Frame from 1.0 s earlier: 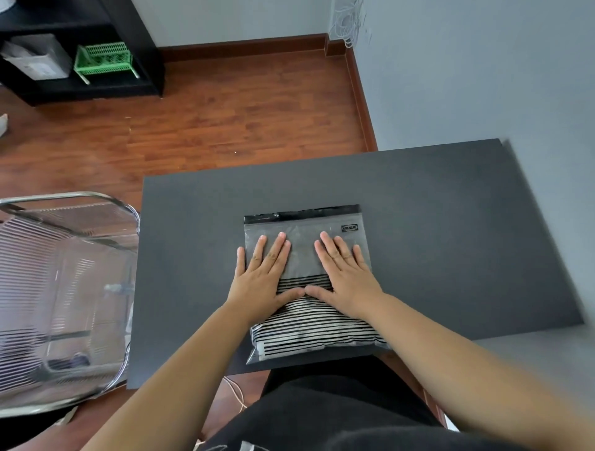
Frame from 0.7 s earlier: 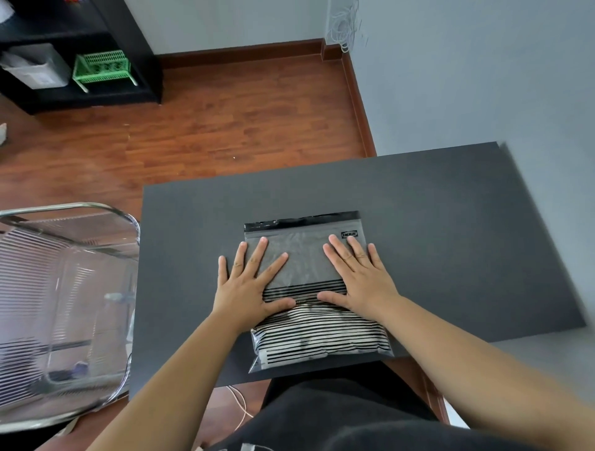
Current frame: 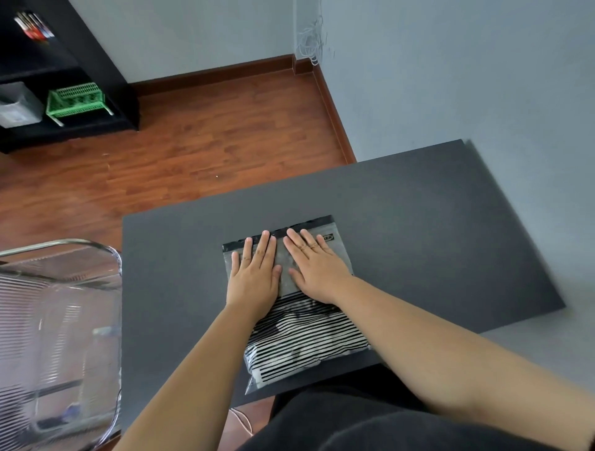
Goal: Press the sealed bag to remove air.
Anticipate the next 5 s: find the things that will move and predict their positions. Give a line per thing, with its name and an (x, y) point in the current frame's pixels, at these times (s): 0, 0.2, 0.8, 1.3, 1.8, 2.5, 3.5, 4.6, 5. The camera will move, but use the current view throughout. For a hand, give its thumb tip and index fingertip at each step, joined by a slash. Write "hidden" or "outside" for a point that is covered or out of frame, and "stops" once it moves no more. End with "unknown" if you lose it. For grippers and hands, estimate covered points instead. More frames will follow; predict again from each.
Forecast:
left hand: (277, 263)/(270, 236) (277, 263)/(270, 237) (278, 262)/(271, 237) (276, 270)/(265, 244) (277, 266)/(266, 242) (267, 274)/(250, 248) (248, 283)/(231, 257) (276, 279)/(260, 253) (238, 287)/(209, 264)
right hand: (290, 265)/(287, 234) (290, 267)/(288, 235) (291, 263)/(287, 236) (292, 256)/(287, 230) (291, 256)/(286, 237) (280, 258)/(270, 238) (327, 237)/(307, 227) (291, 276)/(288, 245) (342, 245)/(343, 220)

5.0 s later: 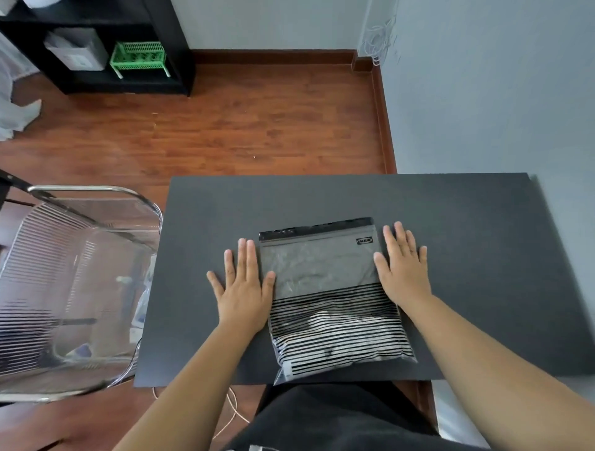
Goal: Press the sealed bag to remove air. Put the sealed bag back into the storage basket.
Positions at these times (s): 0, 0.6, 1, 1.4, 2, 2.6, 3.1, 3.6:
striped clear zip bag: (328, 295) (328, 306) (305, 294) (148, 262) (26, 302) (96, 283) (121, 279) (123, 290)
left hand: (268, 270)/(245, 242) (283, 287)/(272, 288) (235, 283)/(247, 277) (31, 288)/(58, 277) outside (41, 285)/(24, 267) (123, 309)/(113, 272) (120, 325)/(99, 279)
right hand: (379, 253)/(385, 229) (359, 272)/(368, 262) (341, 261)/(338, 258) (214, 238)/(218, 236) (96, 284)/(86, 287) (122, 278)/(148, 252) (146, 295)/(137, 253) (150, 299)/(143, 258)

